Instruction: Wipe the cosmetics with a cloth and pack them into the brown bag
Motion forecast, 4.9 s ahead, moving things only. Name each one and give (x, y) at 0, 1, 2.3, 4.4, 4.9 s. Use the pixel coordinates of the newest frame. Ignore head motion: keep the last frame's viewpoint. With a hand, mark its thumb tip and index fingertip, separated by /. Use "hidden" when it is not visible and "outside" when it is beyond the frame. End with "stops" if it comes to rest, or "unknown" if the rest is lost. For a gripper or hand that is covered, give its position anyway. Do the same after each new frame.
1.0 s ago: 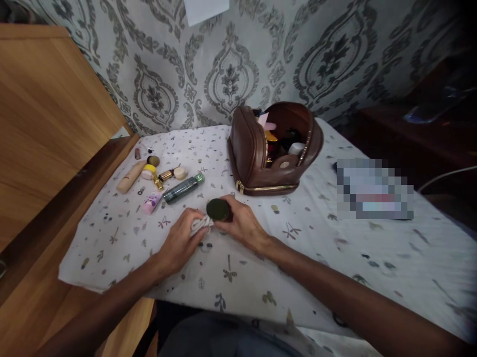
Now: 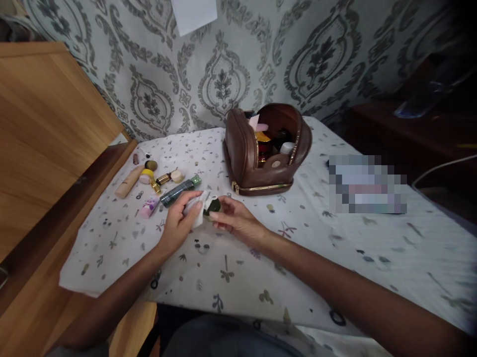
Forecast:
white cloth: (196, 208) (205, 219) (228, 219) hidden (201, 207)
small jar with dark green lid: (212, 207) (213, 205) (279, 134) (271, 122) (266, 124)
left hand: (200, 202)/(203, 194) (195, 196)/(206, 192) (229, 195)/(217, 218) unknown
right hand: (209, 215)/(212, 204) (212, 218)/(213, 203) (267, 152)/(283, 128) (271, 128)/(270, 119) (264, 133)/(265, 122)

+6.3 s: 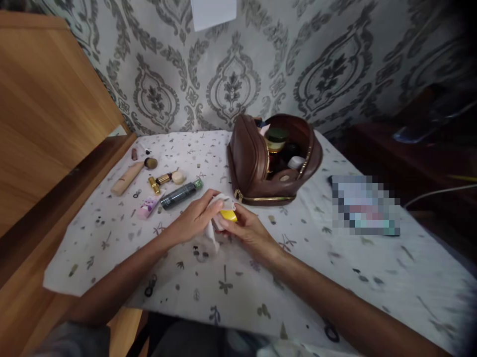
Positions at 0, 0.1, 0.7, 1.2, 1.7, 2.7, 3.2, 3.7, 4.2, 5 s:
white cloth: (215, 224) (216, 227) (211, 227) (223, 222) (214, 219) (214, 240) (227, 230) (272, 220) (280, 209) (277, 216)
small jar with yellow lid: (227, 214) (228, 218) (226, 225) (231, 228) (222, 222) (235, 230) (232, 225) (337, 216) hidden hidden
left hand: (223, 202)/(223, 207) (222, 201)/(224, 208) (219, 213)/(213, 221) (229, 236)/(231, 210) (231, 240)/(225, 220) (225, 217)/(223, 226) (223, 230)/(232, 223) (283, 204)/(282, 170) (272, 208)/(288, 183) (270, 211)/(284, 186)
right hand: (217, 219)/(218, 211) (218, 227)/(222, 213) (217, 235)/(221, 212) (232, 219)/(230, 226) (224, 237)/(227, 216) (231, 237)/(232, 215) (228, 239)/(233, 229) (326, 218)/(323, 198) unknown

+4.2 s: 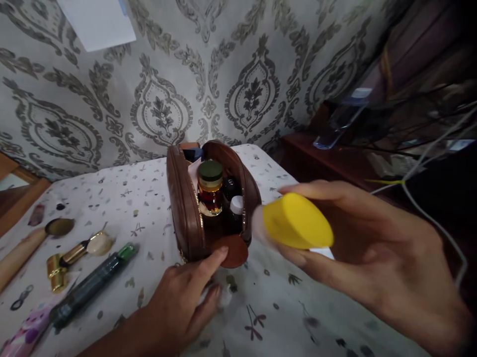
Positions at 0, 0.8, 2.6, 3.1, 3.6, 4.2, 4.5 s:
white cloth: (222, 297) (222, 305) (235, 301) (231, 306) outside outside outside
left hand: (215, 288)/(226, 247) (215, 291)/(224, 249) (221, 290)/(230, 290) (229, 303)/(229, 291) outside/(162, 340) outside unknown

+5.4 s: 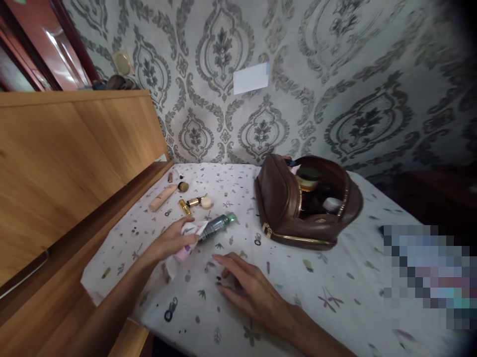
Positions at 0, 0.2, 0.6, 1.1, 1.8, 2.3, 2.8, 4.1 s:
white cloth: (174, 256) (204, 268) (221, 257) (217, 228) (200, 241) (217, 233) (225, 236) (228, 225)
pink and white tube: (189, 240) (215, 244) (230, 247) (231, 245) (230, 244) (238, 245) (239, 243) (238, 247)
left hand: (200, 235)/(197, 220) (223, 240)/(215, 220) (233, 243)/(224, 221) (223, 229)/(218, 215) (220, 222)/(219, 222) (229, 236)/(224, 217) (226, 231)/(228, 223) (232, 228)/(228, 208)
right hand: (222, 285)/(211, 258) (219, 279)/(220, 246) (226, 269)/(228, 244) (233, 266)/(234, 248) (237, 253)/(235, 237) (254, 234)/(249, 251) (250, 239)/(248, 248) (240, 255)/(240, 253)

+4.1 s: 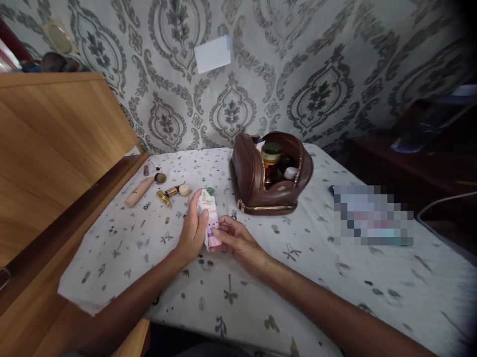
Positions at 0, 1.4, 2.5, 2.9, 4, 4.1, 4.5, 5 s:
white cloth: (202, 206) (195, 213) (193, 208) (195, 216) (201, 245) (200, 244) (198, 230) (215, 238)
pink and white tube: (212, 224) (210, 224) (215, 214) (213, 213) (205, 220) (204, 220) (212, 227) (300, 171)
left hand: (205, 208)/(200, 191) (194, 201)/(195, 201) (195, 209)/(198, 200) (208, 225)/(222, 211) (200, 211)/(213, 203) (198, 209)/(213, 208) (210, 218)/(207, 228) (221, 234)/(228, 227)
right hand: (212, 230)/(214, 229) (210, 232)/(210, 230) (224, 212)/(218, 218) (219, 220)/(216, 224) (211, 232)/(210, 244) (209, 231)/(209, 249) (210, 224)/(212, 222) (307, 163)/(313, 146)

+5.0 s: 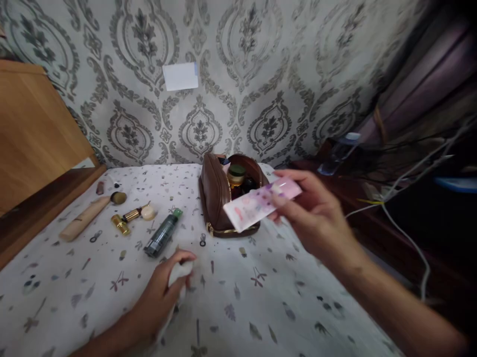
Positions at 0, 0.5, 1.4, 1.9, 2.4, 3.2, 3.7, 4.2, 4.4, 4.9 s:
white cloth: (179, 276) (234, 238) (235, 244) (234, 245) (234, 245) (235, 243) (206, 247) (129, 213) (132, 212) (143, 242)
pink and white tube: (261, 203) (262, 176) (251, 193) (250, 200) (250, 199) (250, 194) (244, 196) stops
black and gold cosmetic tube: (133, 214) (133, 214) (133, 214) (133, 214) (133, 214) (133, 214) (133, 214) (133, 214) (139, 207) (164, 222)
left hand: (187, 270)/(194, 258) (234, 243)/(245, 214) (229, 253)/(244, 217) (228, 254)/(243, 217) (230, 253)/(243, 215) (232, 252)/(237, 209) (205, 248)/(214, 239) (129, 217)/(133, 212) (130, 219)/(133, 214) (146, 238)/(152, 227)
right hand: (266, 198)/(270, 179) (260, 170)/(269, 167) (246, 190)/(249, 190) (249, 198)/(251, 196) (247, 192)/(246, 195) (255, 188)/(248, 187) (249, 224)/(241, 222) (188, 263)/(184, 272) (176, 270)/(174, 281) (170, 258)/(166, 251)

